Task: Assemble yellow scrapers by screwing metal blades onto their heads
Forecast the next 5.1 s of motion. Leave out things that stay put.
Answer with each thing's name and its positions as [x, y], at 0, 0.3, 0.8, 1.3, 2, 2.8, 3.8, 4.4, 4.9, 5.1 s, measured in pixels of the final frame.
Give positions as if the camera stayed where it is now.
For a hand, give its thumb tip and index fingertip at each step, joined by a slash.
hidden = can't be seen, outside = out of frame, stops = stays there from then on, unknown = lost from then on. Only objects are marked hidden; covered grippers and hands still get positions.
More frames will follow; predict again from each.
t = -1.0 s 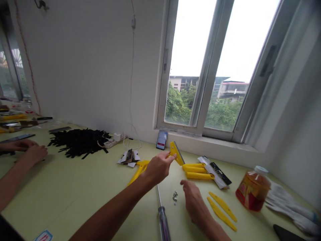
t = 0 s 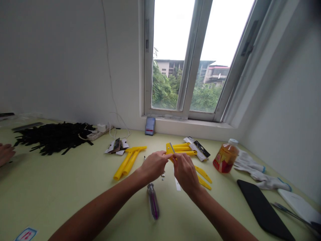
yellow scraper with blade: [166, 157] [161, 154] [163, 157] [153, 151] [154, 151] [154, 158] [161, 166] [162, 169] [162, 172] [163, 172]
left hand: [167, 161]/[174, 157] [165, 156]/[170, 154] [166, 160]/[170, 157] [156, 151]/[163, 148] [160, 153]/[164, 152] [166, 153]/[165, 150] [171, 157]/[172, 152] [174, 159]/[173, 155] [174, 160]/[174, 155] [174, 162]/[173, 157]
right hand: [175, 159]/[171, 159] [173, 162]/[167, 156] [173, 163]/[169, 159] [174, 166]/[171, 167] [167, 172]/[165, 175] [166, 175]/[165, 178] [179, 155]/[179, 158] [178, 155]/[181, 158] [177, 151]/[181, 151] [176, 152]/[179, 148]

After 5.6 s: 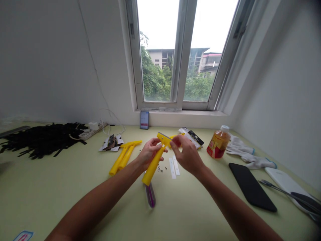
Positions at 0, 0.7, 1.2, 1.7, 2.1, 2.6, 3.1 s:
yellow scraper with blade: [156, 159] [136, 141] [141, 145] [143, 147] [143, 147] [143, 149] [144, 151]
purple-handled screwdriver: [148, 187] [158, 149] [187, 130] [185, 130] [183, 130] [186, 127] [192, 125]
left hand: [164, 144]/[162, 140] [142, 127]/[138, 123] [149, 131]/[145, 127] [151, 132]/[147, 128] [151, 132]/[147, 129] stops
right hand: [170, 142]/[171, 144] [171, 148]/[173, 147] [211, 131]/[212, 128] [210, 130]/[210, 128] [208, 131]/[209, 129] [210, 120]/[214, 126] [221, 120]/[223, 125]

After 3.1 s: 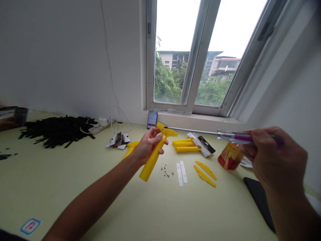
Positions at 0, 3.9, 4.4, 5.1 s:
yellow scraper with blade: [154, 154] [151, 149] stops
purple-handled screwdriver: [222, 135] hidden hidden [210, 134]
left hand: [164, 136]/[161, 132] [160, 131]/[154, 129] stops

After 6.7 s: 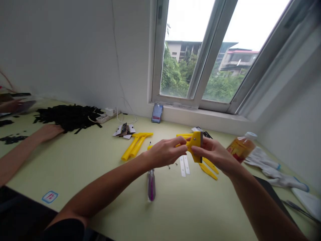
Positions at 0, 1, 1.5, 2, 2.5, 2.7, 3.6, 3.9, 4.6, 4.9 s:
yellow scraper with blade: [181, 144] [192, 140] [205, 131] [214, 131] [207, 136] [196, 139] [181, 162] [175, 160] [195, 147] [195, 145]
printed cardboard sleeve: [124, 130] [127, 129] [168, 115] [181, 121] [178, 131] [178, 138] [195, 153] [187, 145] [213, 143] [213, 143]
left hand: [187, 156]/[184, 155] [124, 128]/[122, 124] [159, 119]/[162, 105] [166, 124]/[172, 111] [174, 135]/[169, 106] [173, 143]/[181, 122] [194, 156]/[182, 123] [188, 143]/[182, 130] [166, 129]/[166, 129] [186, 149]/[188, 139]
right hand: [192, 150]/[186, 141] [200, 143]/[197, 140] [230, 135]/[219, 129] [233, 136]/[223, 127] [226, 142]/[229, 130] [214, 141]/[218, 132] [205, 143]/[199, 137] [192, 150]/[189, 149] [214, 143]/[214, 147] [212, 146]/[216, 149]

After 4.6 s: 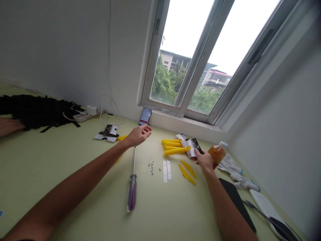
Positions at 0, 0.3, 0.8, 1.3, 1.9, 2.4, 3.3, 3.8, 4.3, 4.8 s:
printed cardboard sleeve: [194, 147] [194, 148] [189, 146] [189, 142] [189, 144] stops
yellow scraper handle: [123, 149] [123, 149] [123, 149] [123, 149] [123, 148] [123, 149] [135, 167] [138, 167] [144, 173] [153, 185]
flat metal blade: [165, 171] [165, 171] [165, 171] [165, 171] [165, 171] [165, 171] [164, 169] [173, 234] [174, 194] [176, 160]
left hand: [153, 133]/[152, 133] [170, 153]/[173, 143] [174, 150]/[174, 142] [175, 150]/[173, 140] [125, 141]/[120, 140] [129, 141]/[127, 137] [140, 157]/[141, 150] [141, 157]/[143, 151] [146, 161]/[149, 155] [156, 173]/[159, 165]
right hand: [194, 148]/[195, 151] [193, 150]/[196, 153] [190, 149]/[193, 149] [191, 148]/[196, 143] [169, 167]/[166, 159] [168, 177]/[163, 160] [165, 188]/[161, 172] outside unknown

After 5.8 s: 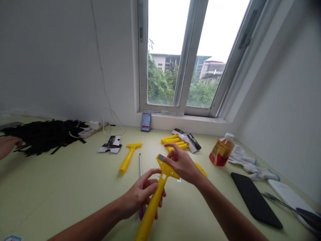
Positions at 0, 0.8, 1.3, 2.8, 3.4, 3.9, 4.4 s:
yellow scraper handle: [156, 197] [154, 203] [141, 212] [136, 199] [135, 195] [144, 203] [146, 212]
flat metal blade: [168, 163] [167, 168] [159, 177] [153, 166] [146, 166] [159, 174] [164, 176]
yellow plastic clamp plate: [201, 169] [201, 169] [201, 169] [201, 169] [190, 168] [183, 172] [176, 171]
left hand: [159, 183]/[162, 172] [158, 187]/[161, 175] [158, 183]/[159, 174] [151, 170]/[149, 169] [147, 171]/[146, 168] [159, 181]/[159, 175] [163, 182]/[162, 178]
right hand: [163, 157]/[163, 147] [161, 161]/[162, 152] [154, 167]/[154, 158] [181, 164]/[176, 159] [193, 172]/[191, 167] [187, 175]/[184, 167] [180, 172]/[177, 158]

